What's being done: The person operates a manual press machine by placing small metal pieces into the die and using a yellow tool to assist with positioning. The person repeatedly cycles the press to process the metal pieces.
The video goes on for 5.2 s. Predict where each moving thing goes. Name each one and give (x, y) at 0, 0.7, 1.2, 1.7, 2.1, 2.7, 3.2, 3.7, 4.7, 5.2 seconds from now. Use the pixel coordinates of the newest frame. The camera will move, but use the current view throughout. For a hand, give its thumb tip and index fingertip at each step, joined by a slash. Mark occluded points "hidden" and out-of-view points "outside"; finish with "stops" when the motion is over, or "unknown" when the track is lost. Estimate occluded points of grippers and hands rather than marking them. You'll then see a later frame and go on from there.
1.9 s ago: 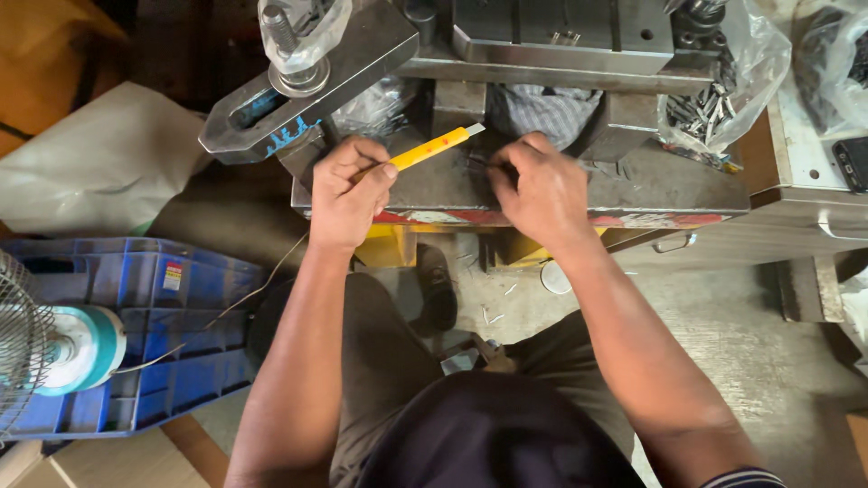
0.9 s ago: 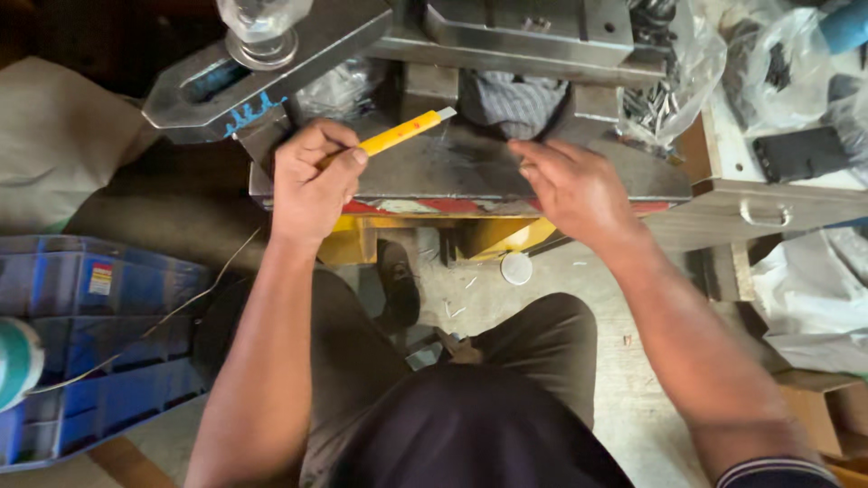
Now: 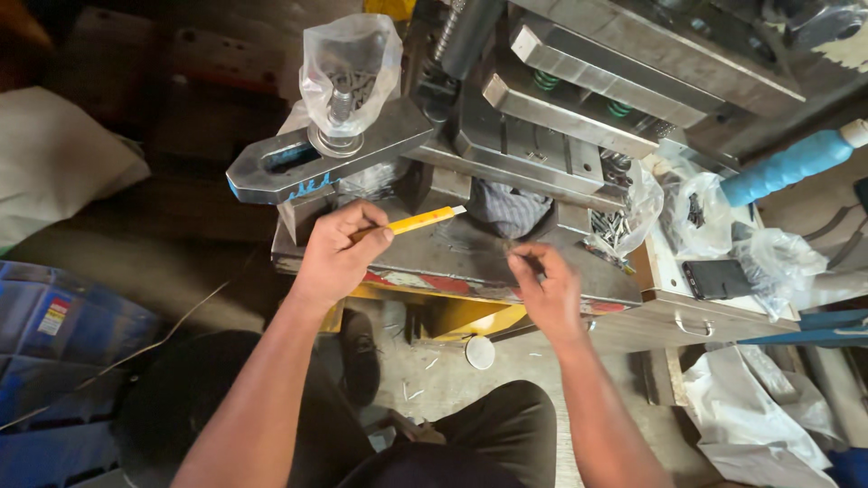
yellow utility knife: (415, 222) (420, 224) (426, 226) (428, 227) (428, 226) (425, 231) (428, 231) (427, 232) (480, 178) (512, 144)
small metal strip: (511, 248) (547, 142) hidden hidden hidden hidden hidden hidden hidden hidden
left hand: (390, 235)/(387, 232) (402, 236)/(399, 236) (409, 238)/(407, 236) (412, 239)/(411, 236) (411, 238)/(408, 237) (405, 244)/(402, 245) (410, 244)/(408, 243) (406, 248)/(404, 248) (440, 200)/(438, 198) (493, 148)/(494, 148)
right hand: (512, 260)/(516, 252) (523, 206)/(545, 164) (506, 159)/(532, 107) (497, 152)/(530, 102) (499, 164)/(527, 100) (499, 177)/(530, 103) (518, 167)/(551, 100) (498, 183)/(529, 112) (522, 261)/(527, 262) (506, 272)/(516, 270)

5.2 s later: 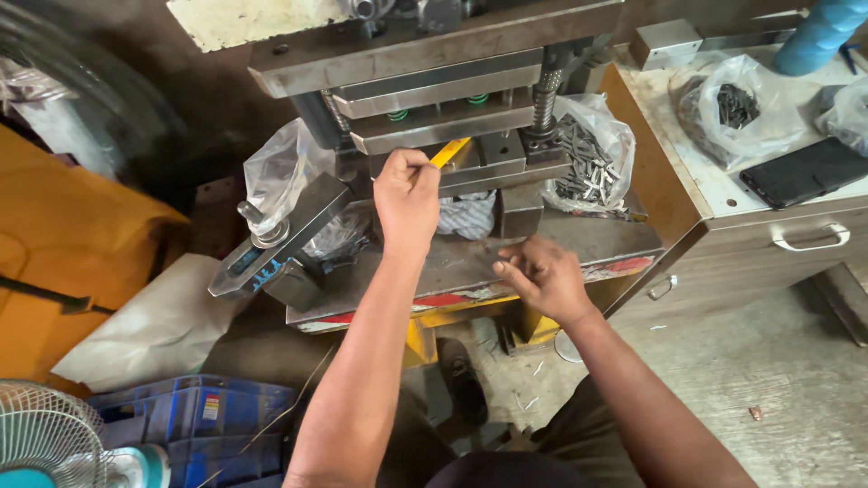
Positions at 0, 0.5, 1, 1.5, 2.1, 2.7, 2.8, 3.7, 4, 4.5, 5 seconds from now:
yellow utility knife: (446, 155) (423, 160) (425, 161) (428, 157) (430, 152) (447, 177) (422, 200) (403, 256) stops
left hand: (432, 165)/(430, 166) (404, 170)/(401, 169) (412, 168)/(409, 165) (415, 167)/(410, 168) (420, 163)/(420, 161) (427, 199)/(423, 193) (402, 232)/(397, 225) (379, 278)/(376, 274) (381, 280)/(378, 276) (377, 280)/(374, 275) (370, 281)/(366, 276)
right hand: (498, 266)/(511, 260) (496, 270)/(509, 263) (494, 271)/(508, 261) (496, 271)/(516, 269) (497, 268)/(512, 263) (499, 268)/(516, 263) (503, 266)/(516, 258) (476, 191)/(505, 130) (500, 187)/(514, 150) (495, 190)/(512, 139) (511, 184)/(515, 169)

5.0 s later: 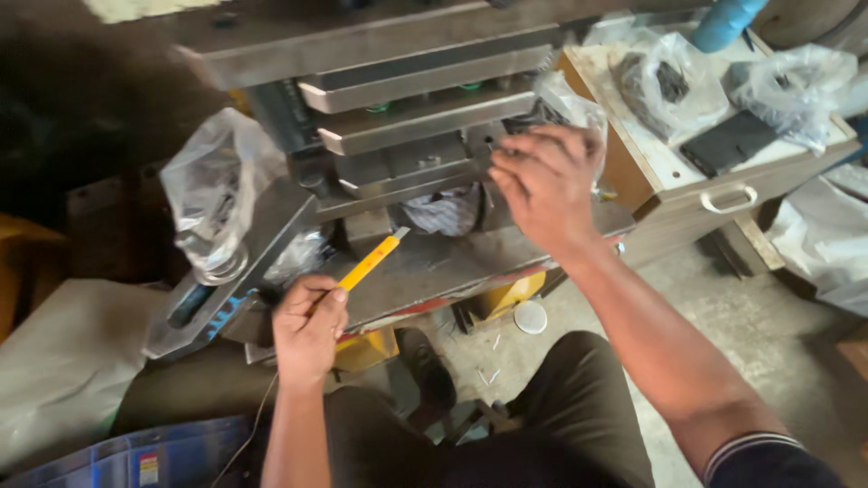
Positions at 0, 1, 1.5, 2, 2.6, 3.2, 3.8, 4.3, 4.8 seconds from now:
yellow utility knife: (368, 263) (390, 240) (382, 238) (389, 238) (388, 251) (383, 255) (383, 254) (387, 250) (382, 237)
left hand: (340, 293)/(335, 288) (368, 273)/(366, 267) (365, 240)/(365, 234) (372, 261)/(370, 244) (372, 273)/(367, 272) (374, 271)/(368, 268) (361, 278)/(352, 273) (366, 270)/(361, 266) (368, 235)/(365, 234)
right hand: (496, 174)/(501, 158) (458, 185)/(473, 130) unknown

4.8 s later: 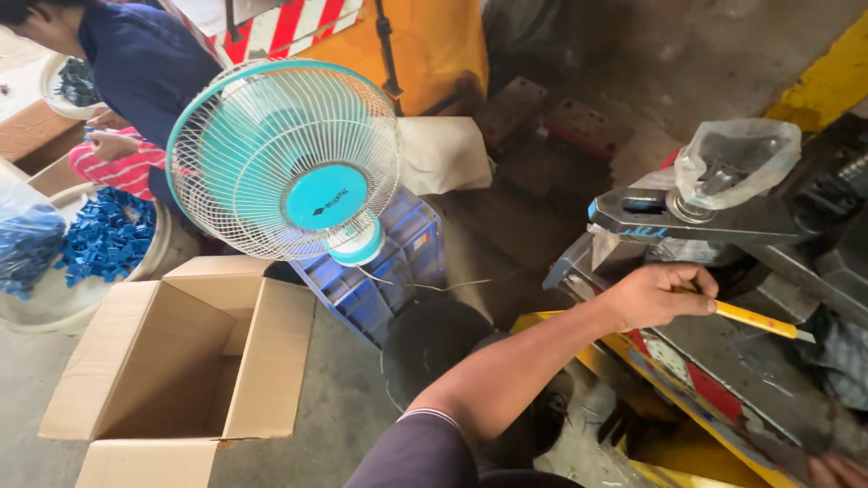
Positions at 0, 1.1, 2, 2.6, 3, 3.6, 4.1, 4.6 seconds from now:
yellow utility knife: (749, 319) (736, 332) stops
left hand: (740, 305)/(737, 301) (713, 333)/(706, 329) (716, 332)/(713, 330) (712, 330)/(710, 330) stops
right hand: (781, 422)/(815, 426) outside outside outside outside outside outside outside

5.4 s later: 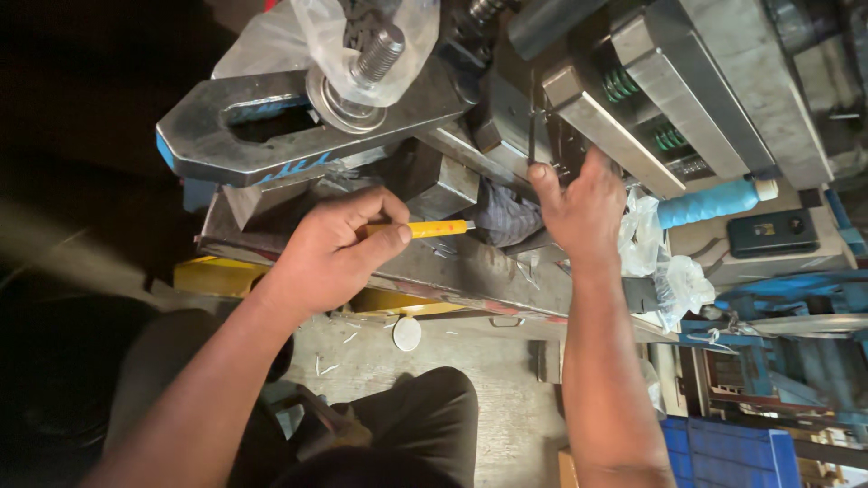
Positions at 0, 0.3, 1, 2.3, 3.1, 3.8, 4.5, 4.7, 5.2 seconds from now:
yellow utility knife: (425, 229) (426, 232) (412, 226) (418, 223) (410, 222) (400, 216) (449, 200) (524, 164) (531, 146)
left hand: (406, 237)/(403, 236) (406, 241)/(401, 241) (378, 229)/(376, 228) (391, 224)/(388, 228) (381, 213)/(380, 210) (365, 209)/(364, 205) (394, 209)/(400, 205) (491, 173)/(491, 171) (507, 150)/(509, 147)
right hand: (530, 165)/(583, 132) (527, 168)/(584, 135) (513, 182)/(577, 129) (529, 189)/(590, 140) (509, 274)/(499, 282) (517, 271)/(502, 287) (499, 274)/(489, 293) stops

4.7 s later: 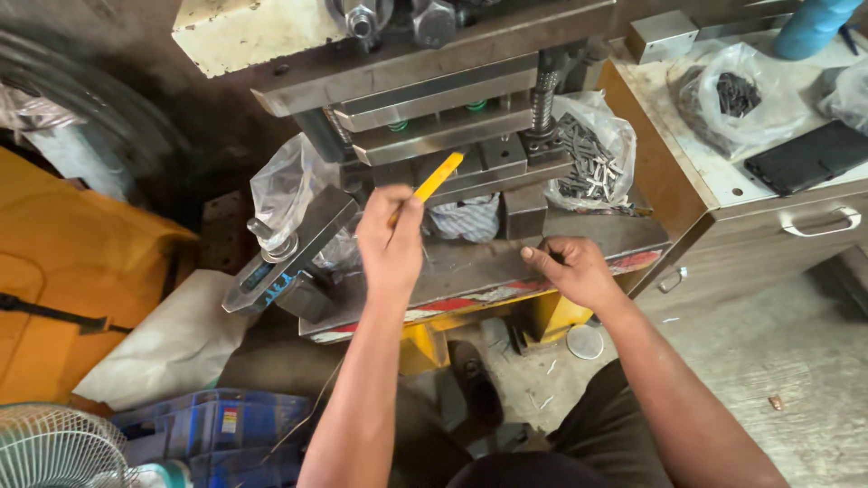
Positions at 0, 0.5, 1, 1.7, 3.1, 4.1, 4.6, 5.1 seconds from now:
yellow utility knife: (434, 180) (446, 161) (423, 164) (435, 160) (409, 256) stops
small metal strip: hidden hidden hidden hidden hidden hidden (641, 208) (601, 169)
left hand: (414, 204)/(413, 203) (432, 177)/(430, 174) (405, 176)/(404, 174) (424, 170)/(423, 169) (382, 276)/(378, 273) (378, 274)/(374, 271) stops
right hand: (526, 253)/(536, 271) (526, 256)/(537, 273) (526, 257)/(538, 268) (526, 253)/(538, 263) (466, 204)/(479, 130) (518, 177)/(525, 149) (658, 201)/(666, 196) (603, 188)/(608, 168)

